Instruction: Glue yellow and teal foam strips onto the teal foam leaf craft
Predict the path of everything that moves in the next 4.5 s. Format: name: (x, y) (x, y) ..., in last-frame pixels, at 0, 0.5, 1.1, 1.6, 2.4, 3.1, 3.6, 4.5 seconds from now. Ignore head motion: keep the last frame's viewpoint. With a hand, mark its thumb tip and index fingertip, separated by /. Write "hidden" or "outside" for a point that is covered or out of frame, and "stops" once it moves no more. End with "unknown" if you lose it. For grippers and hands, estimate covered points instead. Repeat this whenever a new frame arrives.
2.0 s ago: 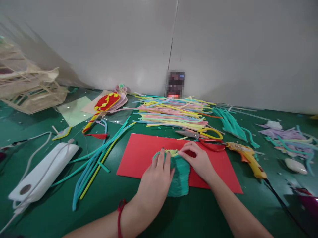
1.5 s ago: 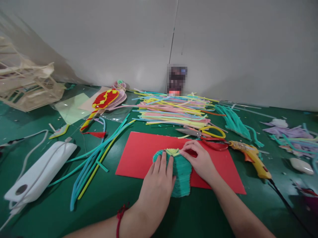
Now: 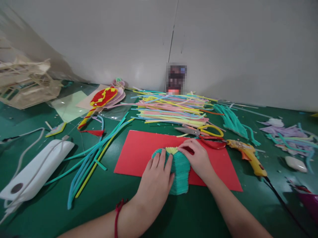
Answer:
left hand: (172, 171)/(171, 156) (172, 170)/(172, 156) (170, 171)/(172, 156) (171, 171)/(172, 156) (172, 171)/(172, 156) (174, 175)/(174, 159) (177, 175)/(173, 158) (177, 172)/(171, 154)

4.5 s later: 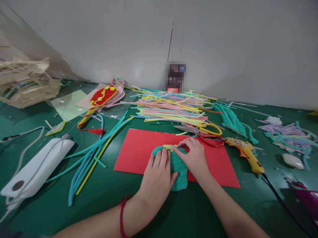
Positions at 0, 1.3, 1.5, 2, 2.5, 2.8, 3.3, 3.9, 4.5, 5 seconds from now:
left hand: (176, 169)/(170, 152) (176, 164)/(170, 148) (176, 163)/(170, 148) (176, 163)/(169, 148) (176, 162)/(171, 149) (172, 163)/(171, 150) (171, 164)/(171, 150) (173, 163)/(170, 148) (178, 164)/(173, 147) (178, 164)/(173, 148)
right hand: (174, 145)/(179, 148) (173, 145)/(179, 148) (175, 143)/(179, 148) (175, 143)/(179, 148) (183, 150)/(178, 144) (179, 156)/(172, 149) (179, 158)/(169, 149) (181, 155)/(171, 147) (180, 145)/(178, 146) (180, 147)/(176, 147)

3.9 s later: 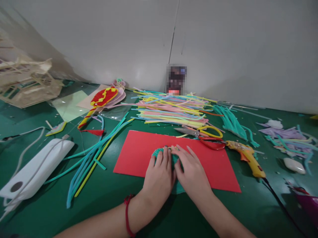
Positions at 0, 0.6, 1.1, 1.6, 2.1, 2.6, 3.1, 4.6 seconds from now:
teal leaf craft with yellow tip: (173, 167) (176, 168) (176, 168) (175, 168) (171, 173) (171, 174) (169, 170) (172, 168)
left hand: (173, 166)/(170, 151) (178, 167)/(174, 150) (178, 167)/(173, 150) (178, 167)/(174, 151) (164, 157)/(159, 151) (165, 158)/(162, 151) (163, 147)/(165, 146) (164, 148)/(166, 144)
right hand: (181, 158)/(171, 150) (181, 148)/(178, 149) (180, 149)/(177, 150) (181, 153)/(176, 149) (177, 154)/(175, 149) (176, 154)/(176, 148) (180, 151)/(177, 150) (182, 148)/(179, 148)

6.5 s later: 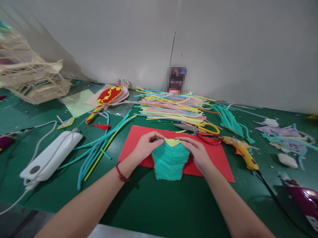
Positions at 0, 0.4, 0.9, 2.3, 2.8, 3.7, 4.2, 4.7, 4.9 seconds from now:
left hand: (164, 140)/(164, 140) (164, 140)/(164, 140) (165, 142)/(165, 142) (165, 141)/(165, 142) (165, 141)/(165, 141) (166, 141)/(164, 147) (168, 147)/(169, 144) (163, 139)/(166, 136) (162, 141)/(167, 135)
right hand: (181, 141)/(176, 140) (180, 143)/(177, 141) (180, 143)/(179, 144) (179, 144)/(175, 144) (178, 142)/(177, 145) (177, 143)/(176, 146) (176, 144)/(175, 147) (183, 139)/(181, 140) (184, 138)/(181, 136)

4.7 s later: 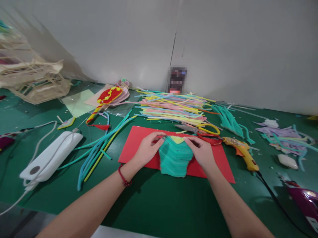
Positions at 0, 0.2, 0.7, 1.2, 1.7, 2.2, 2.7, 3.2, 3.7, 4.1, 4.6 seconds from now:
short pale yellow strip: (181, 132) (181, 132) (181, 132) (179, 132) (204, 128) (189, 142) (189, 142) (192, 141) stops
left hand: (164, 139)/(166, 136) (163, 141)/(167, 135) (166, 147)/(164, 134) (166, 147)/(164, 134) (165, 147)/(165, 135) (166, 145)/(167, 136) (164, 144)/(166, 131) (165, 144)/(164, 132) (168, 146)/(164, 132) stops
right hand: (183, 139)/(181, 140) (184, 138)/(181, 136) (188, 138)/(180, 133) (181, 130)/(181, 135) (207, 127)/(208, 127) (186, 141)/(184, 143) (186, 141)/(185, 143) (191, 141)/(190, 143) stops

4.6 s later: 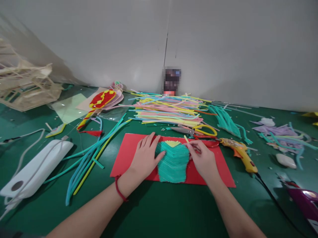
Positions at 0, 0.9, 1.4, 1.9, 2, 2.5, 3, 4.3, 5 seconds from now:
short pale yellow strip: (190, 145) (176, 155) (176, 152) stops
left hand: (164, 151)/(160, 137) (168, 152)/(170, 151) (163, 147)/(164, 154) (161, 146)/(163, 150) (162, 146)/(163, 150) (161, 147)/(163, 140) (172, 162)/(166, 146) (172, 164)/(170, 149) (175, 167)/(171, 150)
right hand: (187, 145)/(188, 146) (175, 154)/(172, 156) (177, 152)/(174, 153) (180, 151)/(178, 152) (180, 151)/(178, 151) (179, 151)/(179, 154) stops

